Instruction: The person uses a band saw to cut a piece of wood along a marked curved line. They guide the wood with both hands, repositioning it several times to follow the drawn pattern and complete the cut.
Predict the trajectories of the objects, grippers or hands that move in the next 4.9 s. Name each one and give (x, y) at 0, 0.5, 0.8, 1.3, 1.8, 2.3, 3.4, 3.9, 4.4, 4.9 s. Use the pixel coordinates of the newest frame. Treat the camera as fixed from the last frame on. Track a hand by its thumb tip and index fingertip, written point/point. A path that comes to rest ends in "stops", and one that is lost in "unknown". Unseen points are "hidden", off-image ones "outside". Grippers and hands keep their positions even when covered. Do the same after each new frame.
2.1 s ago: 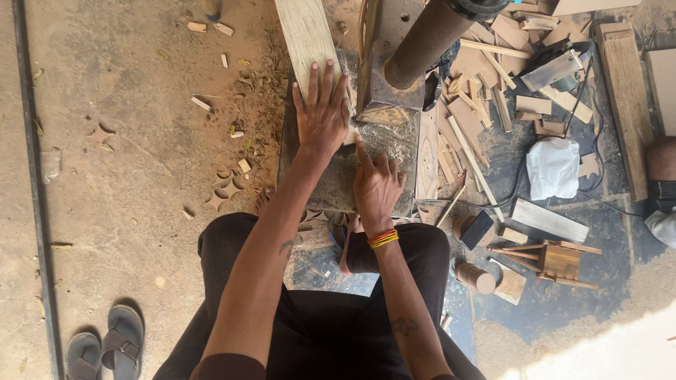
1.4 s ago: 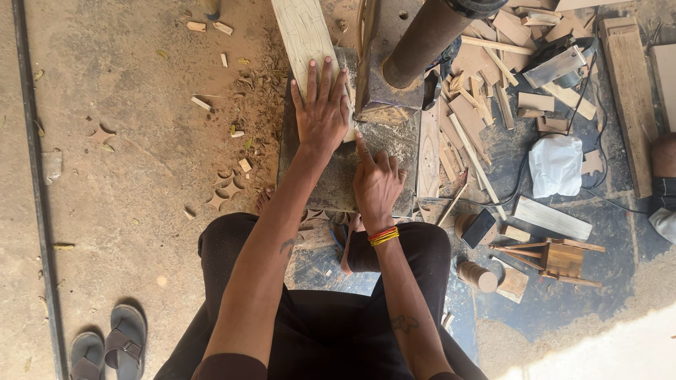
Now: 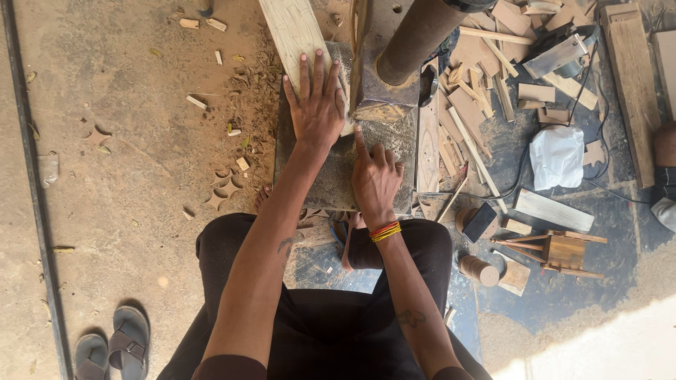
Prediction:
pale wooden plank with pencil pattern: (303, 49) (301, 48) (300, 47) (301, 47) (301, 47) (301, 47) (289, 50) (271, 98) (270, 110) (282, 159)
left hand: (339, 87)/(334, 59) (338, 87)/(332, 57) (338, 86)/(331, 58) (337, 85)/(331, 57) (337, 85)/(331, 56) (337, 85)/(331, 56) (332, 86)/(325, 56) (321, 130)/(310, 99) (328, 155)/(311, 116) (323, 193)/(321, 147)
right hand: (366, 154)/(359, 129) (364, 153)/(359, 129) (364, 152)/(359, 128) (363, 151)/(359, 128) (363, 151)/(359, 128) (364, 148)/(361, 128) (368, 157)/(360, 141) (354, 145)/(359, 123) (346, 167)/(361, 153) (363, 158)/(369, 157)

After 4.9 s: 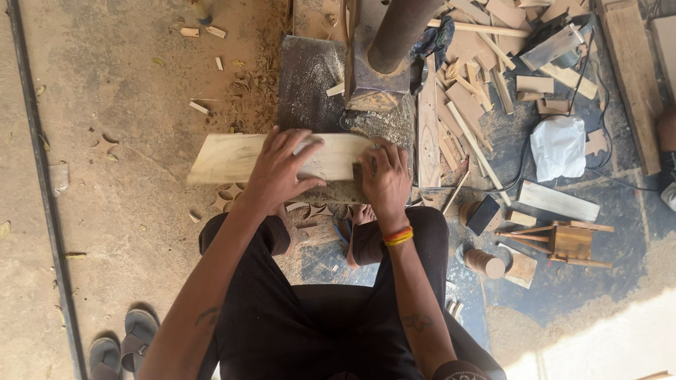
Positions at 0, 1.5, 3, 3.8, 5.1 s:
pale wooden plank with pencil pattern: (283, 157) (292, 139) (294, 140) (292, 138) (287, 130)
left hand: (325, 189)/(321, 144) (340, 173)/(326, 119) (344, 171)/(327, 118) (346, 168)/(329, 114) (331, 132)/(314, 104)
right hand: (362, 154)/(369, 152) (369, 151)/(373, 132) (378, 144)/(374, 129) (380, 141)/(374, 124) (373, 138)/(373, 123)

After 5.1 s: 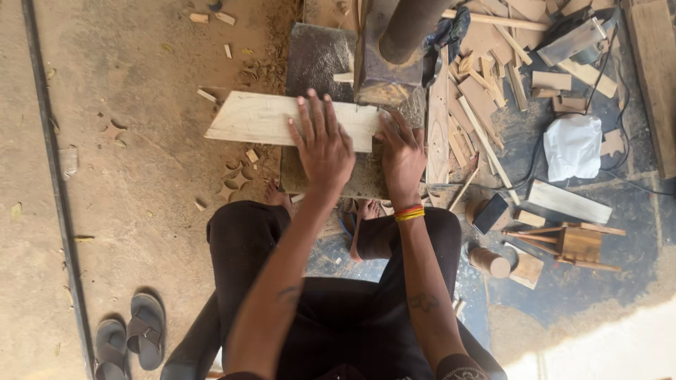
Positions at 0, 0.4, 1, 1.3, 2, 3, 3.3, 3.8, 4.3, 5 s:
pale wooden plank with pencil pattern: (295, 120) (294, 100) (299, 89) (303, 81) (318, 71) (339, 69) stops
left hand: (339, 124)/(323, 94) (332, 116)/(326, 84) (333, 110)/(329, 78) (334, 107)/(336, 75) (338, 93)/(331, 64) (352, 89)/(356, 63) stops
right hand: (382, 131)/(383, 116) (371, 140)/(378, 124) (363, 145)/(375, 132) (361, 148)/(374, 131) (356, 154)/(368, 137) (359, 155)/(357, 139) (354, 157)/(367, 121) (347, 156)/(365, 121) stops

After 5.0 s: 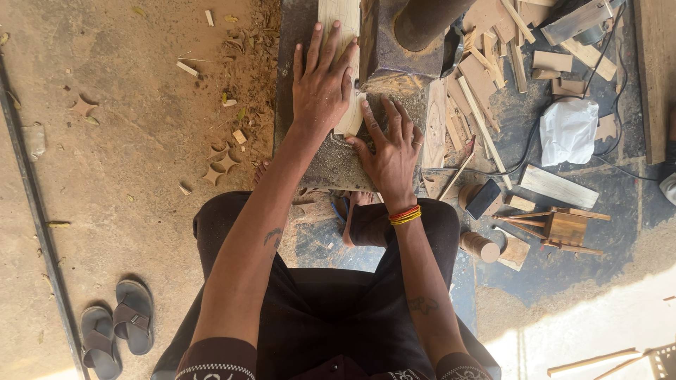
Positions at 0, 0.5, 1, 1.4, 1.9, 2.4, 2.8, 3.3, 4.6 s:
left hand: (348, 70)/(355, 42) (345, 68)/(353, 40) (344, 67)/(353, 35) (344, 65)/(354, 34) (344, 63)/(355, 33) (343, 60)/(353, 30) (343, 60)/(352, 28) (343, 59)/(350, 27) (340, 58)/(343, 22)
right hand: (345, 142)/(363, 105) (346, 140)/(364, 102) (348, 137)/(365, 103) (354, 133)/(357, 129) (354, 133)/(356, 134) (354, 132)/(358, 130) (356, 131)/(360, 126) (358, 129)/(360, 123) (362, 126)/(363, 117)

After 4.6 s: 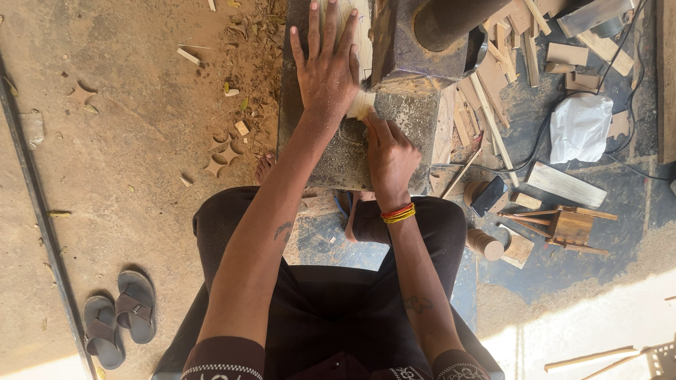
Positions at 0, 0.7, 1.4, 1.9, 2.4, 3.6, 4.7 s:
pale wooden plank with pencil pattern: (343, 24) (343, 26) (341, 27) (340, 27) (338, 29) (331, 33) (328, 31)
left hand: (348, 50)/(352, 11) (348, 43)/(347, 7) (348, 40)/(345, 6) (346, 41)/(342, 4) (345, 40)/(338, 5) (350, 124)/(358, 76) (353, 119)/(364, 74)

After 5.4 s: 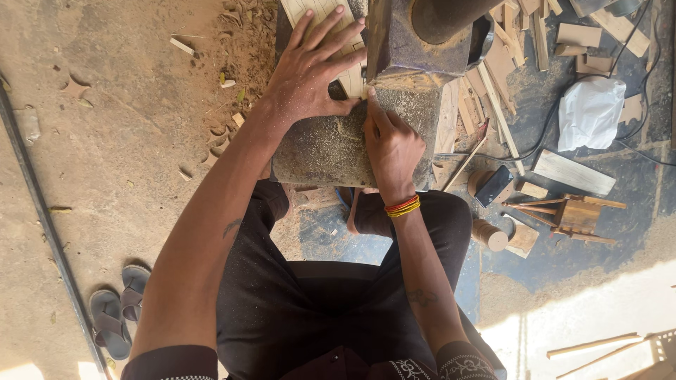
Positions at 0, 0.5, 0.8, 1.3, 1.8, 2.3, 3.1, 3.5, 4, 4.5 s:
left hand: (353, 109)/(363, 56) (352, 106)/(364, 53) (350, 103)/(365, 50) (351, 101)/(365, 49) (351, 99)/(361, 47) (354, 98)/(358, 48) (353, 100)/(358, 42) (353, 101)/(361, 40) (350, 96)/(357, 43) (350, 96)/(360, 39)

